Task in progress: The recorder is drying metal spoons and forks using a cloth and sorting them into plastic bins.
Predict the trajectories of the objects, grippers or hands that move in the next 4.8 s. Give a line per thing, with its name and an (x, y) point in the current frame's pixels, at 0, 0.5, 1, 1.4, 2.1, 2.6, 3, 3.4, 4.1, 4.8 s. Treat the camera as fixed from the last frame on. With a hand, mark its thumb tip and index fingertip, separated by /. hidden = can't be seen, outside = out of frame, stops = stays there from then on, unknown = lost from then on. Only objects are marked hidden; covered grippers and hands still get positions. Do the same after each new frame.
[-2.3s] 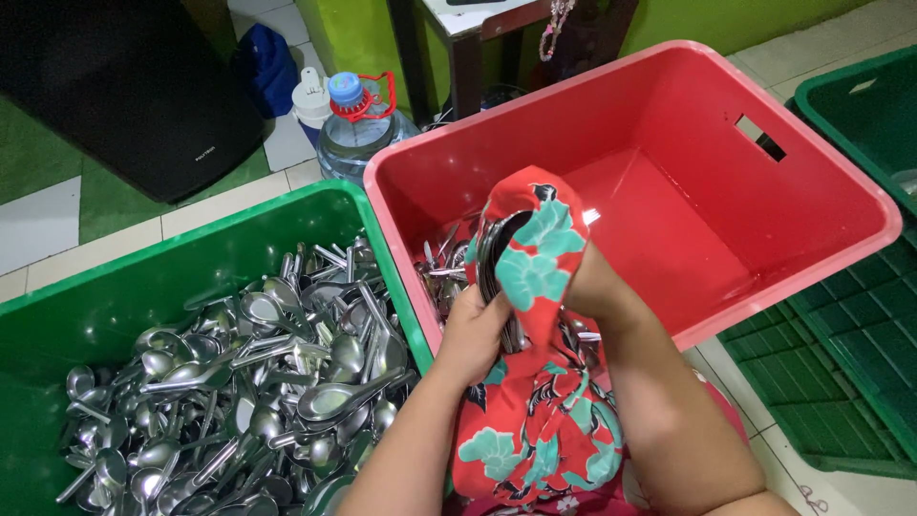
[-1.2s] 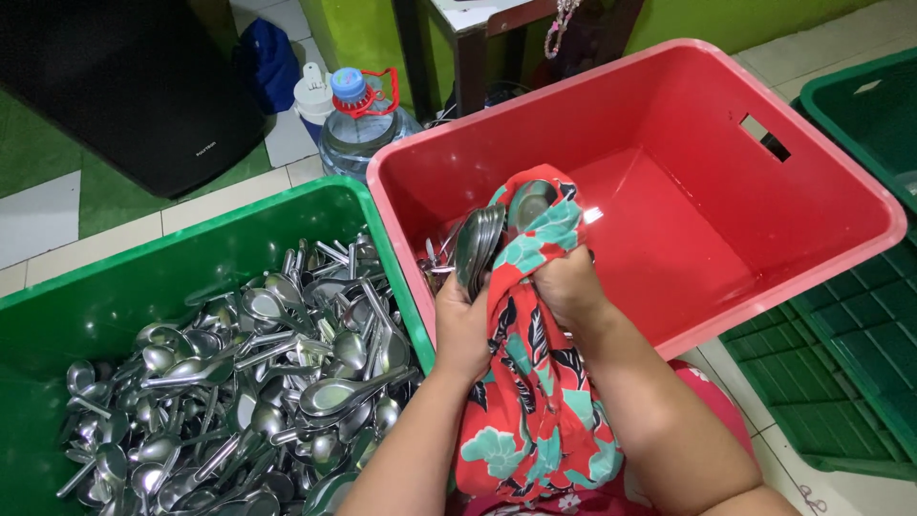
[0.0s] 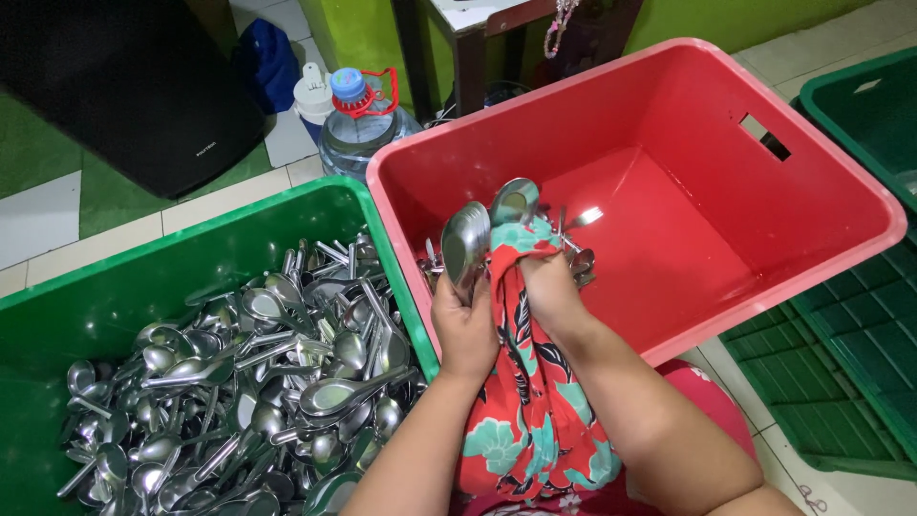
red floral cloth: (533, 376) (537, 359) (535, 367) (531, 372) (539, 360) (539, 362) (531, 362) (541, 349) stops
bunch of metal spoons: (464, 248) (460, 259) (462, 254) (460, 252) (486, 266) (494, 269) (472, 258) (480, 257) (479, 253) (460, 261)
metal soup spoon: (513, 205) (569, 183) (548, 177) (416, 350) hidden hidden hidden hidden hidden hidden
metal soup spoon: hidden hidden hidden hidden hidden (552, 198) (513, 203) (538, 205) (521, 218) (573, 182)
left hand: (485, 278)/(479, 264) (499, 280)/(491, 280) (485, 269)/(483, 281) (487, 301)/(493, 309) (526, 292)/(530, 294) (518, 296)/(526, 286) (509, 274)/(503, 262) (502, 275)/(502, 287) (496, 283)/(498, 283) (500, 280)/(491, 283)
right hand: (534, 224)/(524, 227) (551, 209)/(527, 195) (515, 232)/(510, 245) (481, 256)/(484, 267) (519, 229)/(498, 218) (533, 217)/(546, 231) (508, 226)/(514, 225) (513, 221)/(515, 194) (566, 211)/(554, 231) (568, 203)/(557, 216)

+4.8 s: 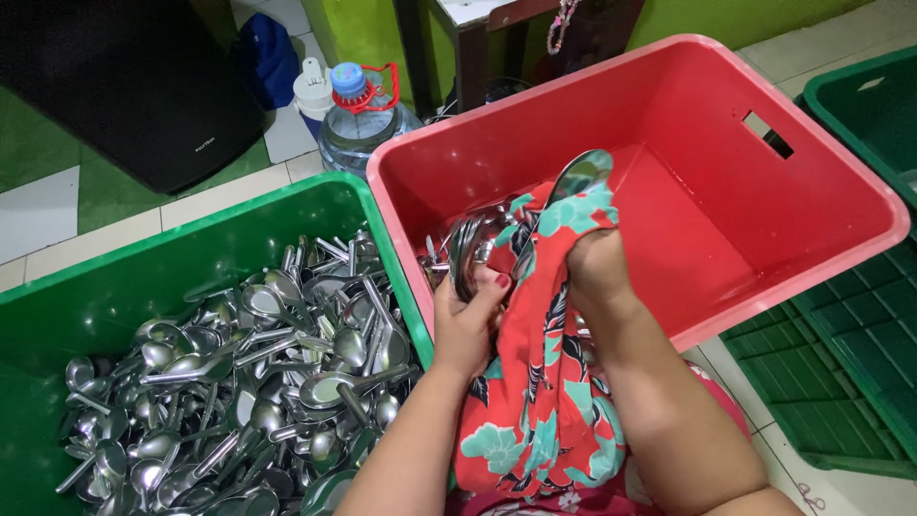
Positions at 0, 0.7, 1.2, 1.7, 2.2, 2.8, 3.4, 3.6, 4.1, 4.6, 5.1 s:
bunch of metal spoons: (463, 258) (476, 257) (476, 241) (494, 256) (481, 263) (499, 269) (476, 257) (478, 257) (495, 258) (479, 258) (461, 262)
metal soup spoon: (577, 179) (559, 175) (399, 267) (380, 358) stops
metal soup spoon: hidden hidden hidden hidden hidden (547, 193) (532, 206) (547, 204) (532, 229) (518, 207) (569, 186)
left hand: (503, 278)/(494, 281) (496, 274)/(505, 269) (472, 293)/(495, 303) (506, 274)/(525, 277) (531, 277)/(531, 279) (533, 292)/(529, 289) (498, 280)/(496, 293) (506, 282)/(501, 293) (510, 280)/(513, 290) (492, 289)/(493, 262) (506, 274)/(498, 279)
right hand: (572, 200)/(561, 213) (525, 232)/(527, 225) (495, 263)/(493, 264) (534, 253)/(537, 234) (497, 245)/(498, 224) (526, 227)/(528, 218) (506, 221)/(495, 195) (512, 220)/(515, 194) (568, 197)/(579, 221) (523, 242)/(529, 221) (557, 200)/(534, 188)

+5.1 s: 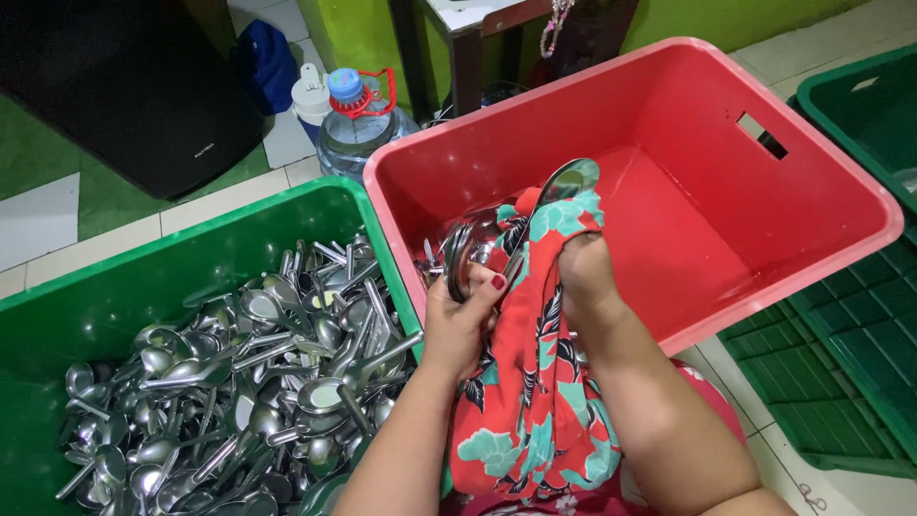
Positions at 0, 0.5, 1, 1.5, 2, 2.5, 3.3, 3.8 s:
bunch of metal spoons: (458, 264) (460, 264) (466, 262) (472, 260) (487, 267) (474, 266) (488, 268) (480, 271)
metal soup spoon: (565, 188) (540, 183) (355, 303) hidden hidden hidden hidden hidden
metal soup spoon: hidden hidden hidden hidden hidden (528, 199) (517, 210) (513, 214)
left hand: (503, 275)/(495, 280) (495, 268)/(490, 274) (474, 291)/(462, 279) (497, 278)/(491, 280) (509, 284)/(510, 276) (508, 272)/(504, 269) (509, 277)/(511, 287) (486, 282)/(486, 294)
right hand: (553, 201)/(530, 190) (528, 239)/(510, 223) (505, 253)/(491, 232) (507, 246)/(493, 221) (534, 209)/(539, 220) (502, 230)/(497, 217) (531, 216)/(532, 205) (551, 251)/(545, 252)

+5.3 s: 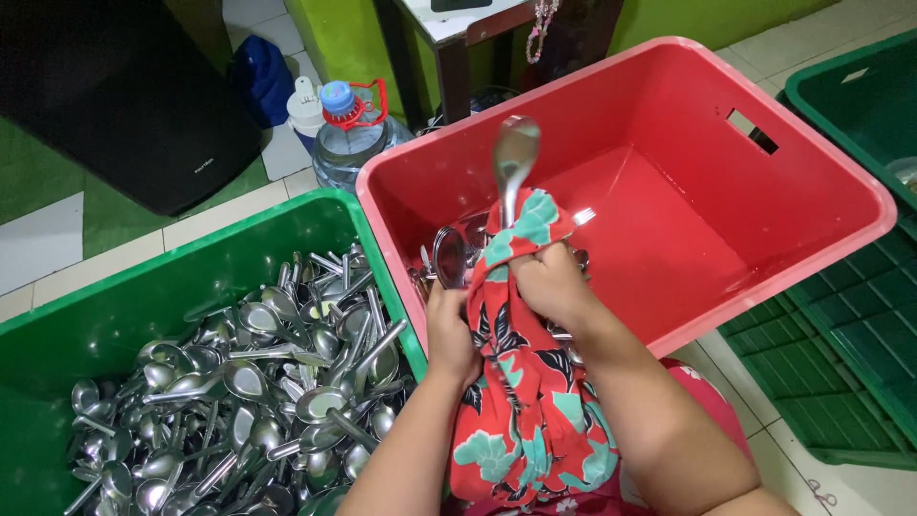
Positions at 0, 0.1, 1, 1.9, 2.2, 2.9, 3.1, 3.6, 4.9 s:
bunch of metal spoons: (449, 259) (454, 259) (456, 273) (453, 283) (458, 280) (468, 281) (471, 286) (463, 285) (468, 271)
metal soup spoon: (513, 158) (481, 158) hidden hidden hidden hidden hidden hidden hidden
metal soup spoon: hidden hidden (477, 261) (504, 210) (511, 215) (516, 231) (517, 235) (507, 221) (492, 158)
left hand: (474, 286)/(472, 280) (460, 295)/(471, 294) (498, 278)/(485, 275) (487, 282)/(488, 274) (493, 285)/(494, 278) (499, 283)/(498, 294) (496, 282)/(497, 293) (484, 278)/(484, 293) (485, 311)/(483, 300)
right hand: (508, 253)/(498, 232) (502, 250)/(485, 226) (492, 255)/(480, 230) (502, 245)/(509, 224) (487, 263)/(501, 215) (534, 214)/(526, 214) (548, 213)/(553, 229) (508, 247)/(508, 253) (509, 229)/(500, 225)

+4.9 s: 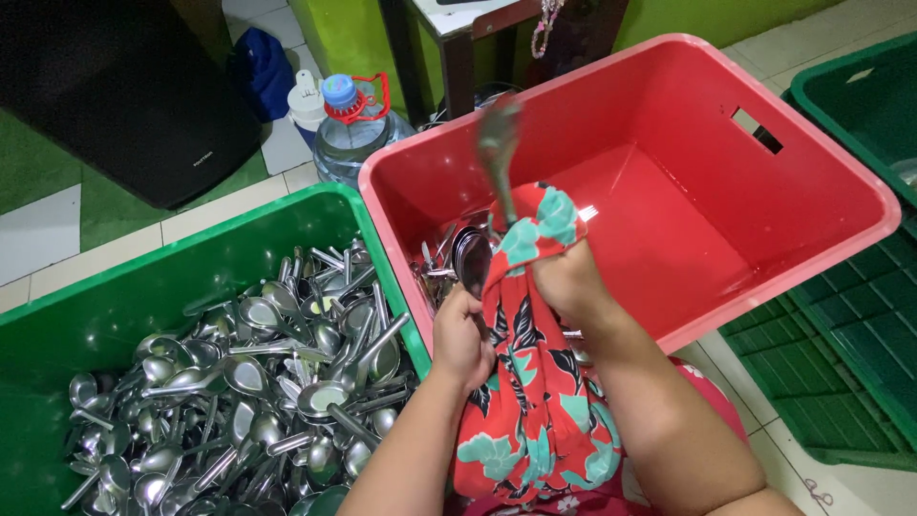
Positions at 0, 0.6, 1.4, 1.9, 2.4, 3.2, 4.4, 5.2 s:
bunch of metal spoons: (471, 262) (462, 261) (492, 284) (470, 280) (480, 283) (493, 286) (465, 283) (465, 255)
metal soup spoon: (499, 148) (368, 336) stops
metal soup spoon: hidden hidden hidden (508, 207) (511, 215) (515, 226) (539, 194) (269, 421)
left hand: (488, 303)/(486, 293) (490, 268)/(486, 273) (505, 291)/(508, 302) (498, 273)/(503, 277) (502, 282)/(508, 291) (501, 292)/(500, 303) (492, 269)/(490, 272) (488, 299)/(484, 266)
right hand: (514, 221)/(506, 216) (504, 232)/(492, 220) (539, 214)/(547, 227) (499, 242)/(508, 234) (500, 242)/(516, 193) (572, 203)/(564, 213) (506, 220)/(504, 222) (481, 234)/(486, 211)

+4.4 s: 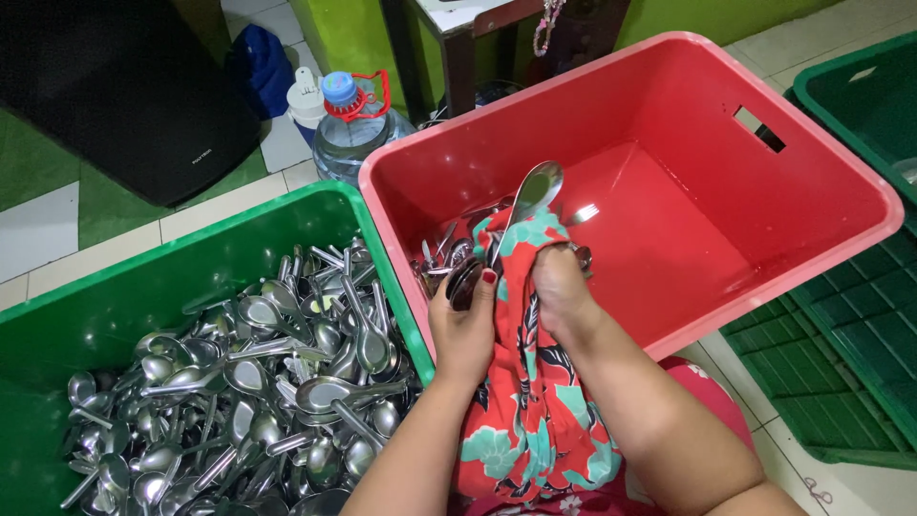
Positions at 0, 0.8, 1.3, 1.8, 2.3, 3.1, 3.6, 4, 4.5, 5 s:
bunch of metal spoons: (463, 284) (463, 256) (467, 262) (477, 275) (478, 281) (478, 282) (488, 284) (472, 284) (459, 275) (459, 282)
metal soup spoon: (533, 195) (260, 427) stops
metal soup spoon: hidden hidden hidden hidden hidden hidden (515, 231) (500, 216) (540, 187) (525, 192)
left hand: (490, 270)/(487, 273) (486, 299)/(481, 267) (498, 275)/(487, 273) (501, 305)/(504, 286) (492, 285)/(499, 283) (492, 289)/(493, 294) (492, 293)/(489, 302) (474, 295)/(477, 298) (502, 285)/(495, 282) (503, 277)/(491, 281)
right hand: (503, 221)/(501, 222) (478, 235)/(483, 212) (488, 256)/(494, 214) (507, 229)/(506, 216) (525, 229)/(525, 230) (517, 227)/(515, 216) (546, 211)/(556, 199) (496, 246)/(494, 234) (493, 244)/(489, 237) (501, 266)/(495, 255)

